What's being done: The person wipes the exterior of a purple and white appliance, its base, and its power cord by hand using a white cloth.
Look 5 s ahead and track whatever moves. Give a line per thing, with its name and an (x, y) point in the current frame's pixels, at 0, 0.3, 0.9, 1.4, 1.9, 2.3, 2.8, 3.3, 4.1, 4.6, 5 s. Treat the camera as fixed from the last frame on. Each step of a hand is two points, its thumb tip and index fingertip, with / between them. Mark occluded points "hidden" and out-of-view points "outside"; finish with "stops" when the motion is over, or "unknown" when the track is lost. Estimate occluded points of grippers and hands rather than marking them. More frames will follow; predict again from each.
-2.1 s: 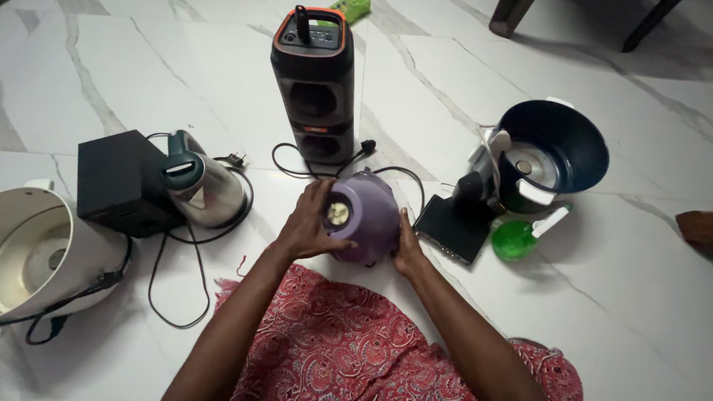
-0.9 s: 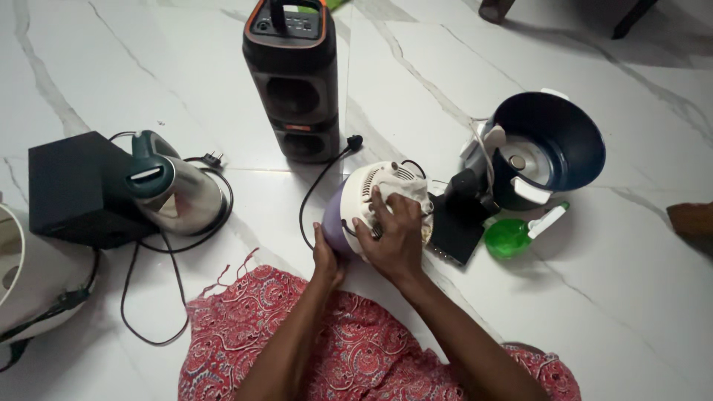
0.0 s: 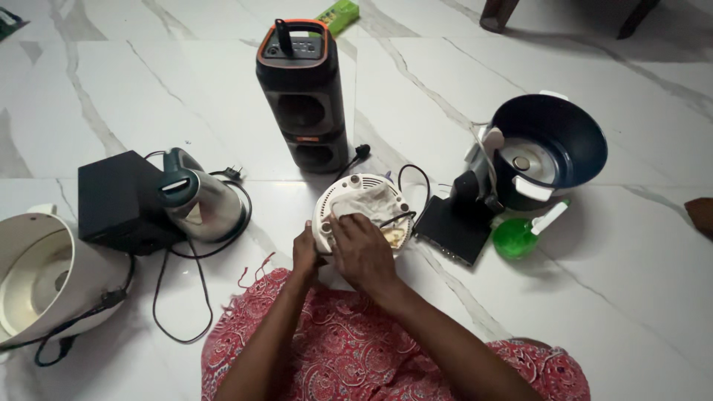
purple and white mixer base: (361, 216) (350, 216) (343, 211) (349, 211) (351, 209) (350, 209) (345, 207) (342, 206) (345, 206) (348, 204) (354, 200)
white cloth: (368, 207) (355, 202) (374, 182) (405, 200) (420, 205) stops
green spray bottle: (519, 235) (519, 235) (519, 235) (519, 235) (519, 235) (519, 235) (497, 239) (424, 224) (415, 248) stops
left hand: (307, 222)/(325, 229) (287, 208)/(318, 212) (318, 178)/(315, 179) (334, 181)/(312, 173) (329, 181)/(326, 187) (328, 178)/(323, 179) (352, 190)/(333, 183) (362, 208)/(356, 196) (370, 254)/(373, 244) (355, 243)/(304, 184) (354, 239)/(312, 173)
right hand: (332, 242)/(331, 214) (328, 242)/(328, 217) (381, 198)/(375, 187) (428, 205)/(426, 196) (450, 209)/(451, 205) (529, 217)/(557, 227) (517, 221)/(516, 224) (442, 206)/(445, 203) (417, 214)/(427, 217) (408, 223)/(417, 210) (410, 228)/(417, 220)

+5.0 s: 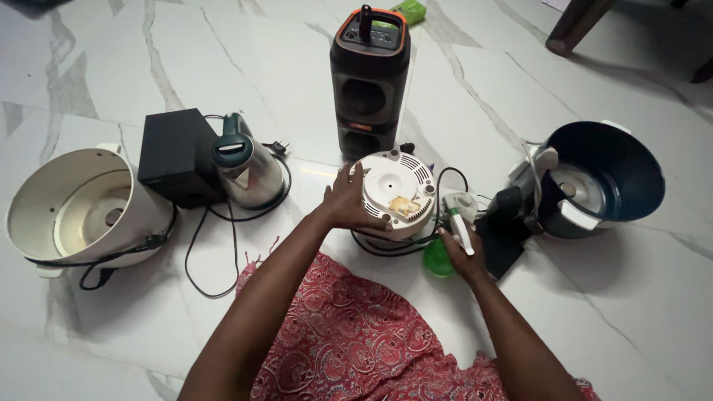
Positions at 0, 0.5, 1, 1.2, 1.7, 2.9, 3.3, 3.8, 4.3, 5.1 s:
green spray bottle: (441, 253) (461, 253) (504, 281) (516, 283) (527, 292) (525, 285) (539, 283) (541, 261) (569, 265) (526, 264)
left hand: (387, 231)/(356, 161) (390, 230)/(361, 159) (422, 224)/(389, 158) (424, 222)/(387, 157) (424, 217)/(384, 156) (369, 168)/(369, 159) (373, 168)/(371, 160) (378, 169)/(372, 163) (391, 174)/(378, 168) (388, 175)/(381, 175)
right hand: (441, 232)/(449, 225) (456, 232)/(450, 205) (481, 253)/(469, 238) (487, 250)/(480, 242) (494, 260)/(485, 247) (500, 251)/(495, 245) (522, 253)/(514, 245) (536, 234)/(533, 221) (618, 225)/(632, 241) (565, 227)/(579, 252)

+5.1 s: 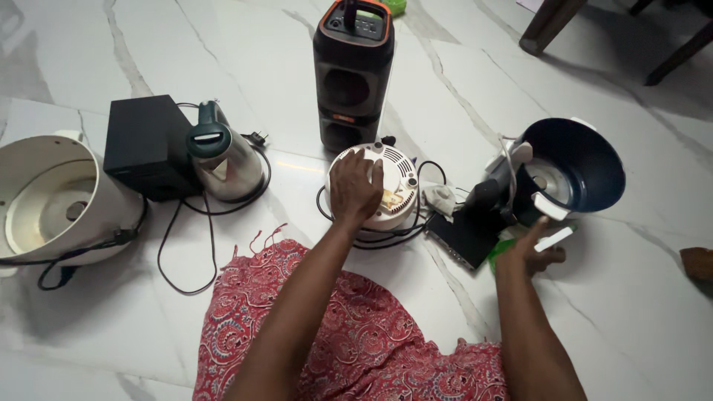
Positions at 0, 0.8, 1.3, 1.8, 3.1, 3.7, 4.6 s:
white cloth: (439, 197) (439, 197) (431, 196) (385, 174) (373, 151) (387, 169) (351, 155)
left hand: (379, 164)/(372, 165) (378, 164)/(372, 167) (342, 160)/(340, 163) (333, 162)/(339, 164) (332, 165)/(332, 167) (335, 166)/(335, 168) (323, 166)/(335, 164)
right hand: (544, 218)/(556, 242) (438, 213)/(442, 206) (440, 191)/(442, 186) (377, 208)/(371, 187) (359, 175)/(370, 147) (378, 186)/(393, 164) (362, 176)/(347, 166)

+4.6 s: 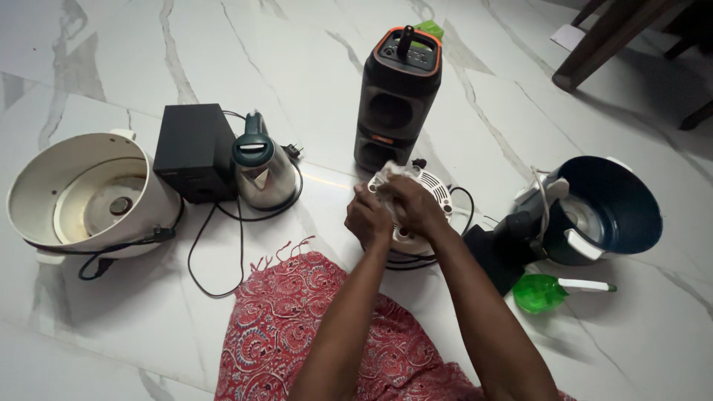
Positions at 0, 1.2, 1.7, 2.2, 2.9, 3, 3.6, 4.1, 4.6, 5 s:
white cloth: (391, 178) (415, 183) (441, 200) (412, 200) (432, 227) (432, 228) (425, 232) (425, 237) (416, 236) (422, 236)
left hand: (359, 185)/(369, 184) (362, 188)/(372, 190) (373, 186)/(375, 188) stops
right hand: (395, 198)/(382, 187) (395, 202)/(417, 176) (437, 223)/(435, 203) (413, 223)/(403, 208) (437, 256)/(424, 238) (433, 256)/(422, 238) (423, 248)/(417, 231) (411, 263)/(407, 251) (405, 265)/(401, 252) (414, 256)/(410, 235)

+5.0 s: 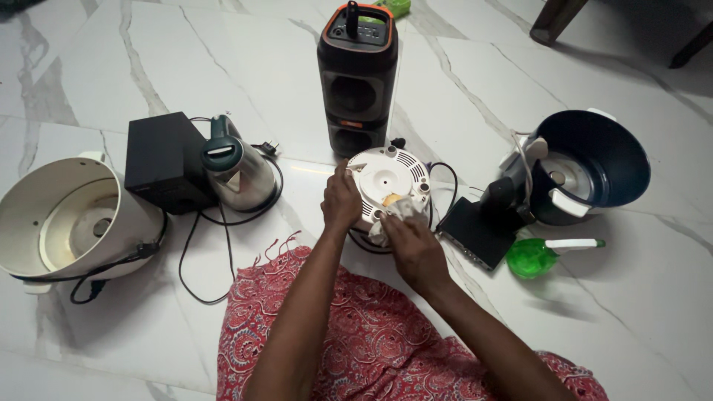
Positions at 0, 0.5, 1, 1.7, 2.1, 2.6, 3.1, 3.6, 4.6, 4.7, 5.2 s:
white cloth: (398, 214) (415, 210) (424, 213) (431, 187) (430, 203) (427, 169) (419, 169) (429, 210) (438, 181) (436, 175) (424, 163)
left hand: (348, 171)/(344, 161) (365, 176)/(345, 165) (401, 177)/(367, 152) (400, 174)/(367, 150) (403, 175)/(368, 150) (404, 181)/(372, 152) (404, 180)/(377, 149) stops
right hand: (393, 236)/(384, 215) (413, 230)/(406, 221) (405, 238)/(429, 212) (433, 194)/(431, 178) (438, 208)/(433, 197) (438, 177)/(426, 165) (427, 174)/(423, 162) (428, 228)/(434, 204) (431, 205)/(437, 184) (436, 195)/(434, 174) (426, 163)/(422, 158)

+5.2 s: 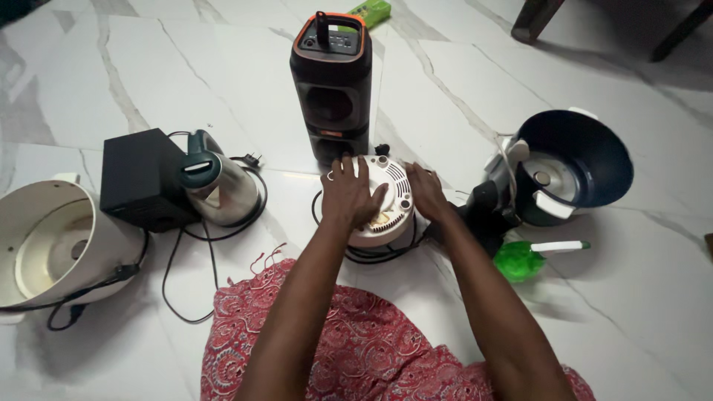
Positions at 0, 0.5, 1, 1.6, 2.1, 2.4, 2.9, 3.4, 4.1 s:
white cloth: (409, 168) (409, 213) (416, 214) (425, 208) (393, 198) (364, 180) (366, 154) (370, 153) hidden
left hand: (386, 185)/(358, 155) (382, 182)/(358, 154) (377, 184)/(373, 174) (385, 210)/(387, 209) (384, 180)/(392, 167) (382, 206)/(379, 182) (392, 184)/(381, 156) (383, 158)/(389, 151) (388, 163)/(384, 154)
right hand: (410, 168)/(407, 163) (410, 230)/(415, 209) (427, 215)/(429, 204) (431, 212)/(431, 208) (411, 225)/(408, 202) (391, 239)/(393, 212) (386, 245)/(396, 204) stops

